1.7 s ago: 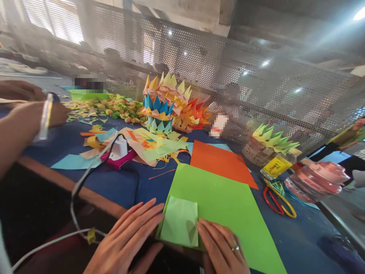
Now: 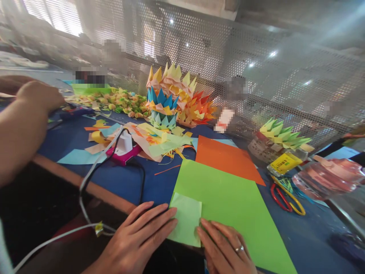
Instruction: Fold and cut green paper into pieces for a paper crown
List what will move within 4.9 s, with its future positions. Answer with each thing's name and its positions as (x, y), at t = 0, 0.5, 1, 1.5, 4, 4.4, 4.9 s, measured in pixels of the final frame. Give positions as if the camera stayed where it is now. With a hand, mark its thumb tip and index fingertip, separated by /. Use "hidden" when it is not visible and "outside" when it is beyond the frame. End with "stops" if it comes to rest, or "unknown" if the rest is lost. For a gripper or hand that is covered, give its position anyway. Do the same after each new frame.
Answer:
large green paper sheet: (227, 210) (227, 210) (227, 210) (227, 210) (223, 198) (221, 198) (219, 198)
small pale green paper square: (186, 219) (185, 220) (187, 219) (187, 219) (212, 243) (217, 235) (215, 233)
left hand: (154, 230)/(177, 223) (155, 230)/(177, 223) (157, 227)/(178, 222) (168, 215)/(187, 218) (194, 235)/(206, 199) (206, 252)/(226, 235) (208, 245)/(220, 242)
right hand: (209, 247)/(198, 229) (210, 246)/(198, 230) (210, 246)/(199, 230) (210, 246)/(199, 231) (238, 258)/(220, 254) (233, 254)/(218, 245) (230, 256)/(218, 246)

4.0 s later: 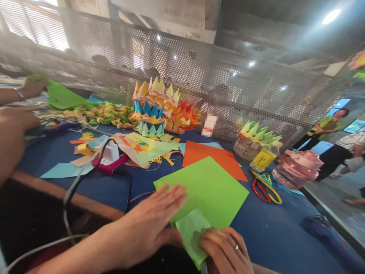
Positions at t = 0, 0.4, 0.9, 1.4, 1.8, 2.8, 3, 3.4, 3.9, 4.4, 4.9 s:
large green paper sheet: (204, 194) (203, 194) (201, 194) (202, 194) (202, 194) (198, 193) (197, 194) (201, 194) (201, 197) (209, 196) (206, 195)
small pale green paper square: (194, 234) (198, 226) (196, 226) (196, 226) (196, 226) (200, 228) (206, 230) (220, 233) (219, 231) (217, 233) (215, 233)
thin red paper strip: (141, 196) (141, 196) (141, 196) (141, 196) (141, 196) (141, 196) (141, 196) (141, 196) (161, 177) hidden hidden
left hand: (178, 230)/(188, 196) (189, 244)/(205, 226) (188, 235)/(200, 232) (184, 236)/(198, 232) (185, 235)/(198, 231) (180, 230)/(194, 225) (186, 237)/(198, 231) (170, 231)/(183, 226) (153, 171)/(150, 179) (192, 262)/(214, 228) (185, 243)/(208, 230)
right hand: (216, 244)/(200, 244) (211, 240)/(199, 236) (210, 244)/(200, 237) (210, 248)/(201, 238) (210, 249)/(200, 238) (226, 244)/(210, 235) (230, 246)/(216, 236) (233, 250)/(221, 239) (232, 253)/(221, 241) (235, 252)/(220, 242) (233, 256)/(218, 246)

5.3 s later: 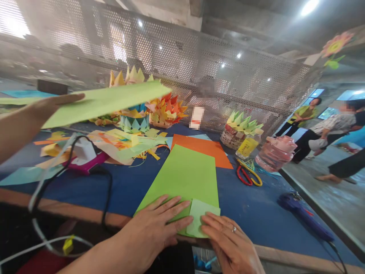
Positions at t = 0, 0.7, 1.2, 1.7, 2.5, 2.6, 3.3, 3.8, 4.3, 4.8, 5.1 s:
green paper sheet: (108, 103) (108, 103) (139, 153) (138, 152) (138, 150) (135, 152) (130, 153) (148, 153) (162, 158) (166, 158) (190, 151)
green paper sheet: hidden hidden hidden hidden (176, 170) (176, 169) (177, 165) (184, 174) (203, 144) (200, 138) hidden
left hand: (167, 229)/(194, 220) (163, 202)/(163, 174) (161, 180)/(163, 163) (167, 168)/(170, 163) (163, 162)/(164, 168) (166, 160)/(164, 165) (160, 166)/(166, 166) (166, 172)/(179, 165) (169, 179)/(185, 169) (173, 181)/(189, 172) (182, 190)/(192, 173)
right hand: (215, 234)/(203, 230) (212, 235)/(201, 226) (215, 234)/(202, 228) (214, 235)/(203, 228) (203, 254)/(203, 226) (208, 250)/(207, 218) (183, 165)/(183, 165) (197, 169)/(200, 173) (218, 154)/(216, 156) (209, 162)/(210, 183) (212, 155)/(210, 157)

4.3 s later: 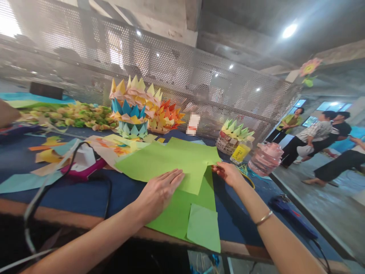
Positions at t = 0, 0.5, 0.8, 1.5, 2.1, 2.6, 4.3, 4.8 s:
large green paper sheet: (180, 205) (180, 205) (180, 205) (180, 205) (183, 187) (183, 189) (152, 214) (190, 194)
small pale green paper square: (203, 227) (203, 227) (203, 227) (203, 227) (201, 211) (207, 205) hidden hidden
green paper sheet: (164, 164) (168, 165) (188, 157) (197, 151) stops
left hand: (168, 184)/(184, 174) (172, 186)/(187, 177) (182, 194)/(191, 178) (171, 237)/(183, 212) (155, 203)/(159, 186) (162, 187)/(159, 171) (128, 217)/(145, 203) (160, 248)/(176, 203)
right hand: (214, 159)/(212, 161) (206, 167)/(207, 187) (209, 161)/(207, 162) (210, 187)/(210, 182) (218, 226)/(204, 219) (223, 220)/(212, 206) (212, 210)/(195, 194) (226, 216)/(205, 196)

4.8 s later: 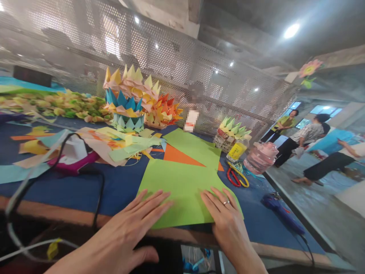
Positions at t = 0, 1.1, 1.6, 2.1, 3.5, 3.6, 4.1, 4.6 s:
large green paper sheet: (185, 190) (171, 178) (185, 193) stops
small pale green paper square: hidden (209, 198) (185, 205) (149, 214) (145, 210) stops
left hand: (153, 243)/(171, 200) (163, 205)/(168, 195) (160, 219)/(174, 202) (122, 227)/(134, 214) (118, 230)/(136, 222) (118, 230)/(136, 222) (121, 228)/(137, 227) (121, 228)/(136, 226)
right hand: (221, 212)/(201, 193) (211, 208)/(215, 196) unknown

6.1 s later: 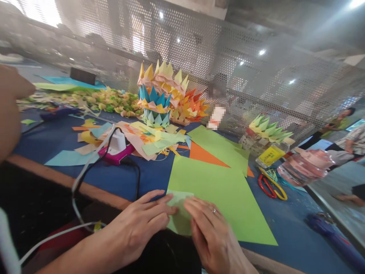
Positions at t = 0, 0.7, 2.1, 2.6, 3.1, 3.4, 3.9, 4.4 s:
large green paper sheet: (217, 196) (217, 196) (221, 225) (219, 225) (250, 159) (233, 202) (217, 193) (218, 188)
small pale green paper square: (180, 212) (181, 212) (167, 222) (179, 212) (239, 132) (216, 175) (195, 215) hidden
left hand: (157, 217)/(170, 228) (156, 219)/(172, 226) (180, 236)/(174, 254) (166, 222)/(171, 212) (222, 141)/(237, 130) (192, 201)/(228, 197) (180, 207)/(204, 210) unknown
right hand: (196, 222)/(183, 207) (193, 234)/(189, 212) (180, 255)/(174, 234) (257, 212)/(276, 176) (331, 153)/(318, 145) (288, 210)/(270, 202) (250, 251)/(243, 221) (247, 208)/(243, 208)

